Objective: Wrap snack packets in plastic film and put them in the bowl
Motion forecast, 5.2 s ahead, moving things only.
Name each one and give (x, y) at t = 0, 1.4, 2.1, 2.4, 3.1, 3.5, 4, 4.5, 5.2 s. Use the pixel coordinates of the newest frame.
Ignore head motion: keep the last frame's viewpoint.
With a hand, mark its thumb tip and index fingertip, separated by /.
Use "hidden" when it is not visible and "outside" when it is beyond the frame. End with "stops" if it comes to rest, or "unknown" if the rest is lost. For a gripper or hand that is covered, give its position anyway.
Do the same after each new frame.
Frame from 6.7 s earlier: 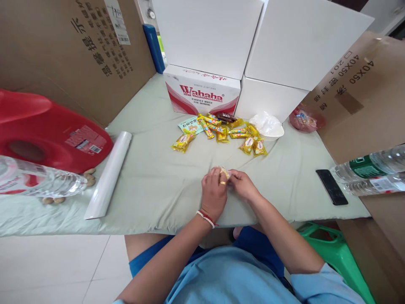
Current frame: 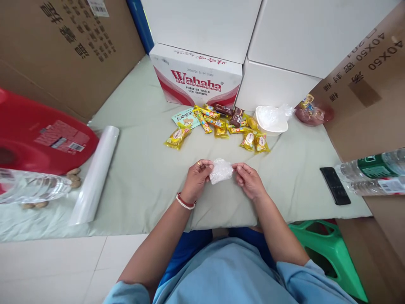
clear plastic film sheet: (221, 171) (224, 176) (219, 173) (219, 172) (225, 156) (226, 162) (221, 168) (231, 176) (225, 177)
left hand: (216, 165)/(212, 165) (208, 162)/(204, 163) (210, 163)/(203, 159) (210, 163)/(201, 156) (210, 164)/(206, 166) (212, 171)/(204, 163) (208, 159)/(205, 163) (208, 160)/(205, 163) (210, 162)/(206, 167)
right hand: (236, 167)/(232, 169) (238, 177)/(239, 178) (233, 177)/(234, 177) (231, 180)/(233, 178) (238, 171)/(242, 166) (240, 165)/(243, 167) (238, 168)/(240, 169) (269, 180)/(271, 180) (236, 164)/(234, 156)

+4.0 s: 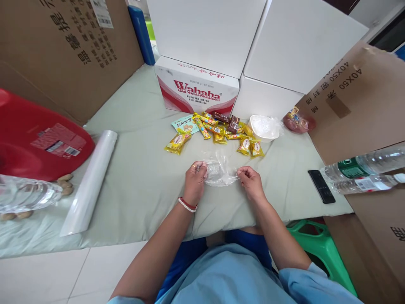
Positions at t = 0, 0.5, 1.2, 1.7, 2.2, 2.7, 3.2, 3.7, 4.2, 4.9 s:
clear plastic film sheet: (221, 171) (231, 180) (225, 181) (218, 177) (213, 176) (214, 190) (219, 191) (219, 196) (220, 198) (226, 197)
left hand: (209, 163)/(206, 167) (209, 164)/(206, 167) (211, 166)/(207, 171) (215, 159)/(210, 169) (194, 153)/(192, 159) (193, 166)/(189, 158) (219, 182)/(222, 180) (220, 170)/(218, 159) (225, 173)/(220, 158) (226, 173)/(221, 158)
right hand: (237, 171)/(238, 173) (266, 182)/(266, 183) (235, 168)/(232, 160) (230, 170)/(225, 172) (241, 185)/(233, 187) (240, 208)/(231, 206) (239, 205)/(231, 203) (239, 211)/(239, 203) (260, 182)/(260, 180) (252, 178)/(258, 168)

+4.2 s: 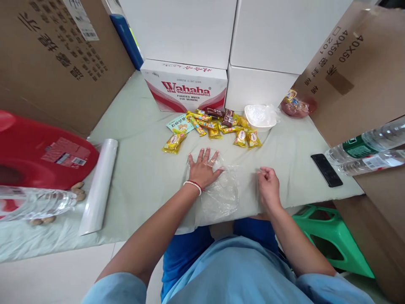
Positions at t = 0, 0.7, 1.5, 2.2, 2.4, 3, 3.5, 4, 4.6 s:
clear plastic film sheet: (221, 191) (227, 190) (230, 183) (222, 184) (221, 182) (226, 180) (221, 183) stops
dark brown snack packets: (221, 115) (221, 115) (221, 115) (221, 115) (221, 115) (221, 115) (221, 115) (218, 113) (209, 111)
left hand: (223, 167)/(218, 153) (224, 167)/(218, 152) (224, 169)/(218, 154) (215, 169)/(215, 154) (197, 164)/(197, 152) (200, 168)/(200, 160) (190, 176)/(192, 164) stops
right hand: (258, 172)/(259, 170) (249, 169)/(256, 158) (259, 176)/(267, 161) (224, 165)/(223, 154) (229, 158)/(230, 149) (196, 238)/(187, 222) (249, 138)/(244, 141) (225, 121)/(231, 115) (216, 117)/(213, 111)

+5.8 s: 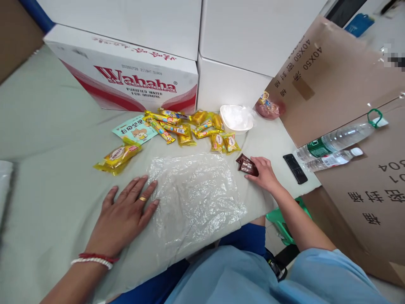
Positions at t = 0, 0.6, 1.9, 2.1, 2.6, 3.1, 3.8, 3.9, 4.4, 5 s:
clear plastic film sheet: (196, 198) (196, 198) (196, 198) (196, 198) (196, 198) (196, 198) (196, 198) (196, 198) (199, 195) (190, 174)
dark brown snack packets: (247, 165) (250, 163) (199, 187) (198, 187) (192, 188) (195, 185) (193, 185) (194, 186) stops
left hand: (154, 200)/(157, 180) (154, 199)/(155, 182) (162, 204)/(158, 182) (162, 204)/(157, 181) (162, 205)/(155, 180) (163, 205)/(155, 179) (162, 205)/(154, 179) (161, 205)/(152, 178) (143, 235)/(165, 219) (144, 188)/(139, 185)
right hand: (247, 172)/(249, 158) (251, 170)/(251, 162) (205, 193)/(195, 181) (207, 191)/(197, 179) (199, 192)/(189, 179) (200, 191)/(192, 179) (196, 193)/(190, 178) (199, 193)/(194, 178) (231, 220)/(224, 218) (217, 165)/(215, 167)

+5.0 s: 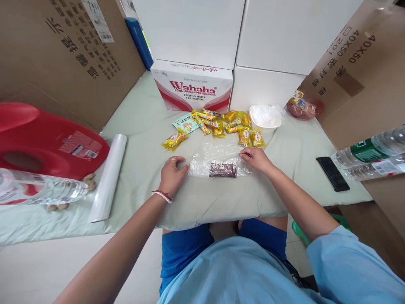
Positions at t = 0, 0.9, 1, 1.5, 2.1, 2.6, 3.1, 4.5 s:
clear plastic film sheet: (218, 160) (218, 159) (215, 161) (217, 166) (219, 168) (221, 167) (232, 170) (235, 167)
dark brown snack packets: (223, 171) (226, 169) (224, 169) (218, 169) (218, 169) (220, 168) (231, 170) (235, 167)
left hand: (187, 162)/(183, 160) (219, 168)/(222, 164) (219, 168)/(221, 167) (210, 164)/(215, 163) (204, 149)/(201, 153) (209, 166)/(208, 165) (219, 170)/(228, 167) (239, 193)/(247, 192)
right hand: (242, 155)/(240, 157) (222, 149)/(221, 150) (223, 158)/(221, 161) (227, 169)/(223, 171) (223, 182)/(218, 183) (218, 179)/(209, 172) (237, 169)/(241, 161) (244, 166)/(243, 171)

